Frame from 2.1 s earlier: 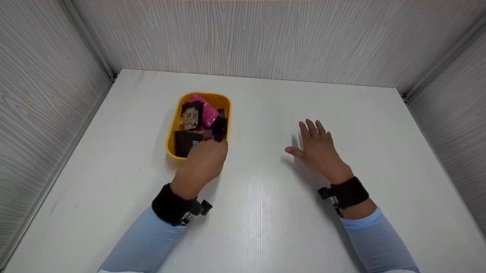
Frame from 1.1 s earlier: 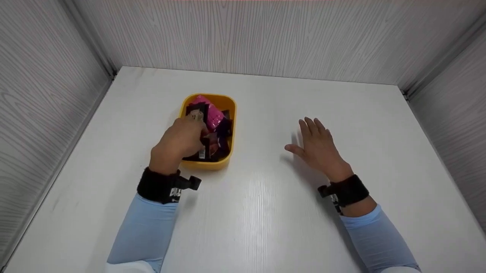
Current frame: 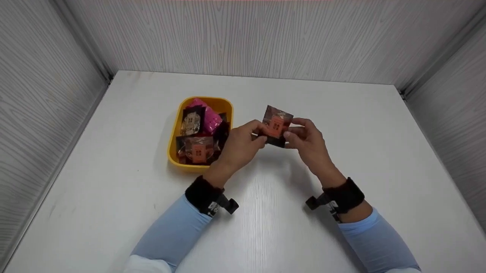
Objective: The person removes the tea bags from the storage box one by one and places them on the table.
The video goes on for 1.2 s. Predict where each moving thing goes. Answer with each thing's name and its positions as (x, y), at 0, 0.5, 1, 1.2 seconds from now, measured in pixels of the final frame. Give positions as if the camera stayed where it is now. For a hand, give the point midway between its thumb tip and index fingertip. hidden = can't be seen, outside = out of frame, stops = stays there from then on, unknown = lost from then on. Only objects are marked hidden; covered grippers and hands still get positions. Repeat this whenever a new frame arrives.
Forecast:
brown and orange tea packet: (276, 126) (273, 129) (263, 112) (258, 113)
left hand: (264, 132) (260, 133) (247, 127) (237, 123)
right hand: (284, 123) (280, 119) (266, 105) (262, 106)

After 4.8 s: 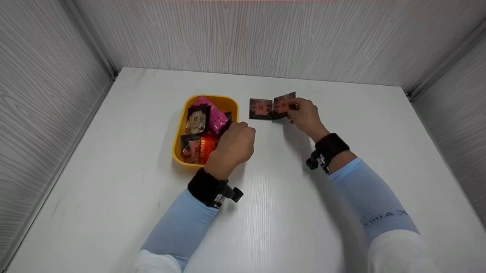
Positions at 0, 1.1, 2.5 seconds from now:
left hand: (247, 140) (246, 139) (220, 139)
right hand: (285, 103) (289, 106) (271, 125)

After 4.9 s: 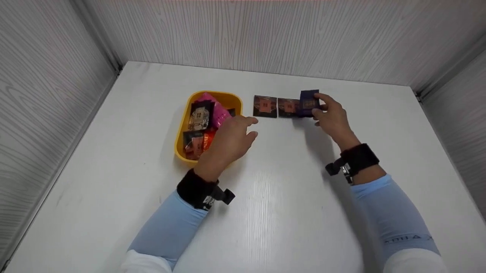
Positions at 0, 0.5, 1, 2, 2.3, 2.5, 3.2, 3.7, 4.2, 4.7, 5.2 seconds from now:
red tea packet: (209, 140) (209, 140) (209, 140) (209, 140) (219, 149) (222, 134) (269, 125) (268, 122) (270, 124) (299, 115) (338, 105)
left hand: (255, 125) (252, 137) (250, 134) (214, 128) (216, 141) (218, 125) (255, 126) (256, 119) (259, 123) (250, 135) (249, 139)
right hand: (311, 99) (316, 104) (315, 102) (290, 114) (281, 120) (277, 123) (271, 121) (273, 120) (273, 122) (301, 111) (340, 100)

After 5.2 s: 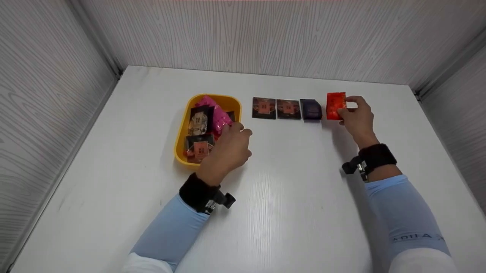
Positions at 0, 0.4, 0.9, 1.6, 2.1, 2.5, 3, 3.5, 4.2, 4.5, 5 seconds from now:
brown and orange tea packet: (200, 149) (200, 149) (200, 149) (200, 149) (200, 149) (203, 154) (207, 149) (246, 121) (260, 135) (260, 132) (286, 126)
left hand: (248, 141) (248, 141) (247, 142) (236, 124) (208, 128) (204, 126) (206, 131) (238, 109) (251, 121) (251, 118) (245, 132)
right hand: (338, 101) (335, 104) (332, 105) (329, 97) (297, 108) (288, 114) (281, 118) (265, 126) (273, 121) (265, 130) (289, 123)

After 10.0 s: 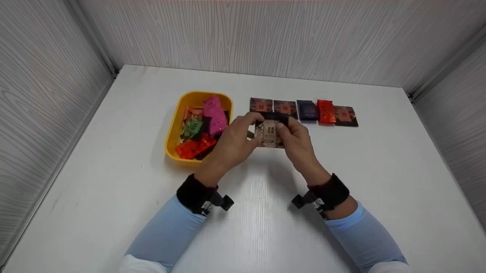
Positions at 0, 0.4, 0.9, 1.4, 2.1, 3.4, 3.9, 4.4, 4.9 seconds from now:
black and beige tea packet: (269, 130) (263, 123) (266, 145) (264, 126) (306, 112) (363, 117) (365, 118) stops
left hand: (260, 127) (256, 121) (261, 135) (252, 120) (252, 125) (250, 131) (241, 123) (204, 118) (196, 129)
right hand: (271, 120) (269, 120) (263, 136) (272, 118) (309, 110) (367, 113) (361, 101) (299, 108) (279, 120)

